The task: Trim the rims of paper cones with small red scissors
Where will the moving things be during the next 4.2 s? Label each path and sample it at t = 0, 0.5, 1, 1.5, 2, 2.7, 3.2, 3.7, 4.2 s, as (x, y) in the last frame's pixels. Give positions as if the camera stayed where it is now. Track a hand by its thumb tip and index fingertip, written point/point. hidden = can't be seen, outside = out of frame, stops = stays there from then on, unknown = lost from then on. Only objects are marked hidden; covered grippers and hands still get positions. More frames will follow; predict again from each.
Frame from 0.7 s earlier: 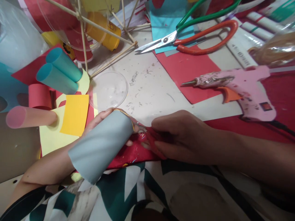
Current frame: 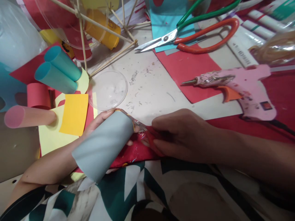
grey-blue paper cone: (104, 145) (104, 145) (107, 150) (106, 152) (105, 152) (103, 151) (107, 153) stops
left hand: (113, 113)/(130, 119) (113, 109)/(130, 117) (117, 115)/(126, 117) (118, 118)/(126, 120) (118, 119)/(125, 121) (118, 117)/(130, 122) (120, 121)/(131, 123) (121, 121)/(130, 123) (122, 123)/(133, 124)

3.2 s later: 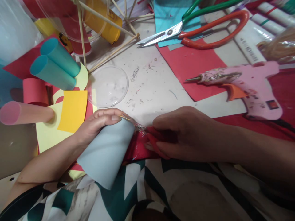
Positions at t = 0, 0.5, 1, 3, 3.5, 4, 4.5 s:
grey-blue paper cone: (107, 152) (107, 153) (108, 154) (94, 128) (102, 134) (93, 125) (97, 123)
small red scissors: (148, 132) (148, 131) (148, 132) (150, 125) (147, 126) (150, 123) (148, 124)
left hand: (121, 119)/(132, 121) (122, 119)/(131, 120) (123, 121)/(134, 122) (104, 92)/(122, 108) (104, 98)/(127, 103) (109, 98)/(122, 101) (103, 88)/(122, 100)
right hand: (152, 140)/(175, 140) (151, 138)/(173, 138) (152, 141)/(175, 140) (153, 136)/(177, 136) (153, 135)/(175, 136) (154, 133)/(178, 134) (153, 132)/(174, 134)

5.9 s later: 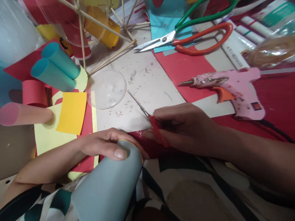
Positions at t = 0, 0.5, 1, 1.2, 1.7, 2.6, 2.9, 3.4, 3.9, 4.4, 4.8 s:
grey-blue paper cone: (110, 185) (102, 135) (101, 137) (105, 143) (103, 141) (95, 130) (102, 136) (106, 136) (109, 139) (108, 143) (107, 143)
small red scissors: (150, 118) (152, 116) (149, 120) (147, 122) (145, 125) (146, 124) (144, 125) (150, 119) (146, 122) (146, 124) (147, 122)
left hand: (125, 158)/(147, 163) (105, 101)/(130, 115) (104, 105)/(122, 112) (108, 108)/(122, 112) (106, 106)/(119, 113) (98, 91)/(122, 106) (105, 97)/(127, 108) (108, 104)/(127, 116) (109, 107)/(127, 112) (113, 108)/(125, 113) (109, 108)/(129, 114)
right hand: (149, 131)/(175, 135) (147, 129)/(176, 132) (147, 132)/(172, 134) (148, 133)/(170, 134) (149, 134)/(170, 134) (149, 133)/(170, 133) (148, 135)/(169, 134) (150, 132)/(171, 135) (148, 133)/(165, 135) (148, 135)/(169, 135) (142, 139)/(168, 138)

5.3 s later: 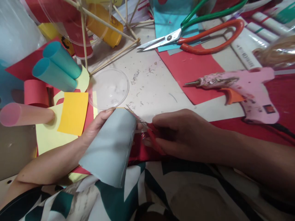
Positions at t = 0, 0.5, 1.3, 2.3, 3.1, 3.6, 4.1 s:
grey-blue paper cone: (111, 147) (110, 146) (110, 149) (109, 150) (108, 152) (107, 151) (108, 155)
small red scissors: (148, 126) (149, 127) (149, 129) (149, 129) (150, 131) stops
left hand: (115, 109)/(131, 115) (116, 110)/(130, 115) (118, 112)/(127, 116) (118, 112)/(126, 117) (121, 115)/(127, 119) (120, 113)/(128, 119) (122, 118)/(129, 121)
right hand: (150, 138)/(173, 139) (153, 139)/(179, 139) (152, 139)/(178, 138) (150, 144)/(178, 141) (155, 141)/(180, 141) (156, 139)/(182, 143) (156, 143)/(179, 145)

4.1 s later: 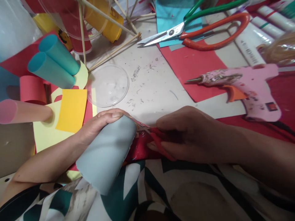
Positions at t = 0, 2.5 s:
grey-blue paper cone: (107, 153) (105, 168)
left hand: (121, 115)/(129, 118) (120, 115)/(138, 126)
right hand: (156, 141)/(179, 143) (154, 136)/(178, 136)

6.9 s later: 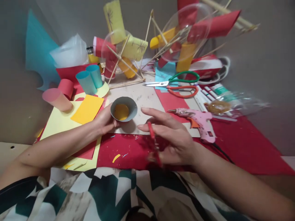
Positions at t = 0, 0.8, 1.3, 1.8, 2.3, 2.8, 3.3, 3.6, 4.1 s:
grey-blue paper cone: (124, 110) (147, 83) (142, 84) (142, 87) stops
small red scissors: (153, 138) (161, 81) (165, 81) (133, 128) (133, 128) (131, 134) (133, 125) (134, 125) (143, 116)
pink paper cone: (57, 100) (57, 100) (57, 100) (57, 100) (57, 100) (57, 100) (57, 100) (59, 105) (78, 100)
left hand: (121, 104)/(126, 104) (132, 160)/(133, 171) unknown
right hand: (143, 151)/(140, 131) (153, 85)/(165, 91) (150, 85)/(153, 92) (125, 139)/(132, 138) (135, 140)/(135, 145) (125, 145)/(135, 149) (129, 132)/(136, 139) (128, 133)/(136, 136) (137, 121)/(138, 129)

